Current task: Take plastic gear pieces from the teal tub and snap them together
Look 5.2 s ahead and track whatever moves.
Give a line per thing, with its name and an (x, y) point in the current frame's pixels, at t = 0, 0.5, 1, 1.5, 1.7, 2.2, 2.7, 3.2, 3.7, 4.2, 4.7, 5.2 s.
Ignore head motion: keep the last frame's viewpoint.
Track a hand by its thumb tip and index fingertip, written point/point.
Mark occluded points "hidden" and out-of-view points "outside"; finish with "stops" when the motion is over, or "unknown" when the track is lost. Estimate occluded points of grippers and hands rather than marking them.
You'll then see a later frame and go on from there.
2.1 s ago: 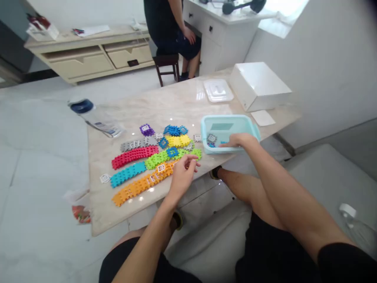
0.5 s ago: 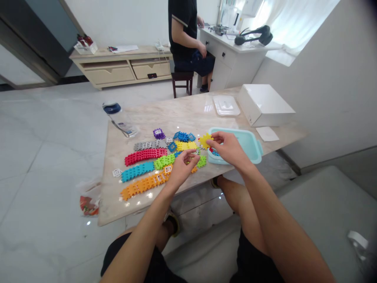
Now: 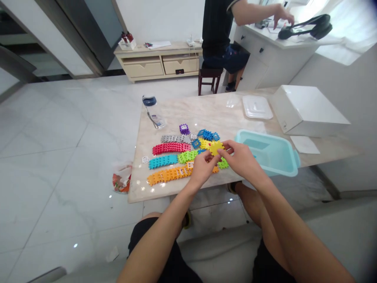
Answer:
yellow gear: (216, 147) (216, 150) (209, 149) (218, 148) (219, 149) (215, 149) (219, 144) (226, 142) (223, 142) (211, 150) (201, 144) (191, 138)
red plastic piece: (210, 146) (209, 148) (210, 147) (212, 145) (212, 146) (209, 147) (212, 146) (216, 155) (192, 140) (194, 135) stops
left hand: (224, 153)/(218, 160) (221, 157)/(217, 162) (216, 153)/(212, 159) (220, 157)/(218, 160) (221, 157)/(220, 159) (219, 157)/(217, 159) (221, 151)/(217, 153) (221, 161)/(218, 158) (214, 150)/(212, 148) (214, 142)/(216, 150) (203, 143)/(200, 140) (229, 159)/(227, 161)
right hand: (221, 151)/(219, 148) (213, 152)/(219, 143) (208, 151)/(212, 146) (218, 151)/(222, 146) (219, 151)/(223, 148) (217, 152)/(220, 145) (220, 147)/(223, 140) (231, 144)/(232, 145) (230, 144)/(229, 146) (225, 149)/(216, 149) (228, 151)/(227, 137) (252, 155)/(254, 149)

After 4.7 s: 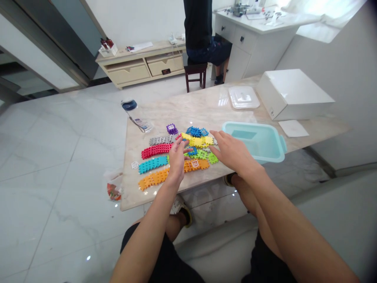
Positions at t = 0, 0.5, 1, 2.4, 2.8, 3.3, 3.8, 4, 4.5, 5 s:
yellow gear: (190, 143) (180, 138) stops
gray square lattice piece: (230, 143) (230, 143) (229, 140) (245, 129) (243, 121) hidden hidden hidden (200, 140) (200, 140)
blue triangle piece: (240, 145) (240, 145) hidden (238, 129) (235, 132) (189, 124) (199, 126) (201, 127) (207, 162) (214, 199)
blue triangle piece: hidden (230, 148) hidden (242, 138) (241, 126) (199, 135) (205, 135) (207, 135) (196, 145) hidden
left hand: (187, 141)/(186, 138) (214, 154)/(213, 156) (216, 158)/(217, 160) (216, 154)/(217, 156) (213, 151)/(216, 153) (194, 142)/(197, 144) (190, 141)/(192, 147) (188, 140)/(188, 144) (186, 139)/(192, 142) (196, 140)/(201, 146)
right hand: (212, 146)/(211, 132) (240, 147)/(243, 140) (230, 150)/(230, 138) (243, 134)/(240, 127) (236, 124)/(239, 122) (193, 128)/(198, 126) (197, 130)/(203, 128) (200, 129)/(206, 127) (201, 145)/(198, 139) (199, 143)/(197, 137)

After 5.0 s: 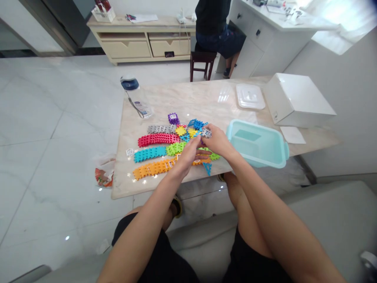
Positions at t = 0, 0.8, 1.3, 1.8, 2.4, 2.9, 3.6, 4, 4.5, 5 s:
gray square lattice piece: (207, 134) (201, 143) (203, 137) (204, 138) (202, 137) (201, 140) (201, 143) (201, 142) (201, 141) (198, 145)
purple square piece: hidden hidden (207, 140) (211, 139) (210, 136) (209, 139) (216, 134) (213, 138) (214, 138) (207, 143)
left hand: (202, 133)/(205, 140) (202, 132)/(202, 142) (203, 131)/(202, 139) stops
right hand: (203, 137)/(201, 130) (199, 146)/(192, 133) (199, 145)/(197, 132) (201, 145)/(202, 134) (202, 144)/(202, 131) (203, 147)/(203, 134) (208, 140)/(210, 128) (206, 147)/(205, 134) (207, 147)/(206, 133) (209, 152)/(195, 135)

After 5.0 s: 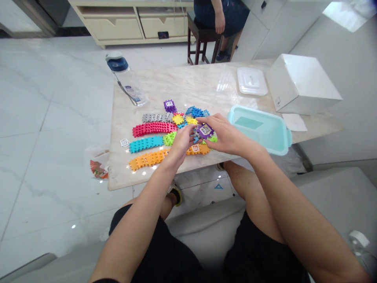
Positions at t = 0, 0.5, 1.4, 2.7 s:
blue triangle piece: (196, 139) (197, 139) hidden (183, 124)
left hand: (196, 125)/(198, 127) (196, 125)/(199, 127) (206, 129)/(201, 126) (180, 119)/(176, 115)
right hand: (208, 141)/(193, 123) (211, 139)/(195, 118) (205, 138)/(199, 125) (204, 138)/(202, 124)

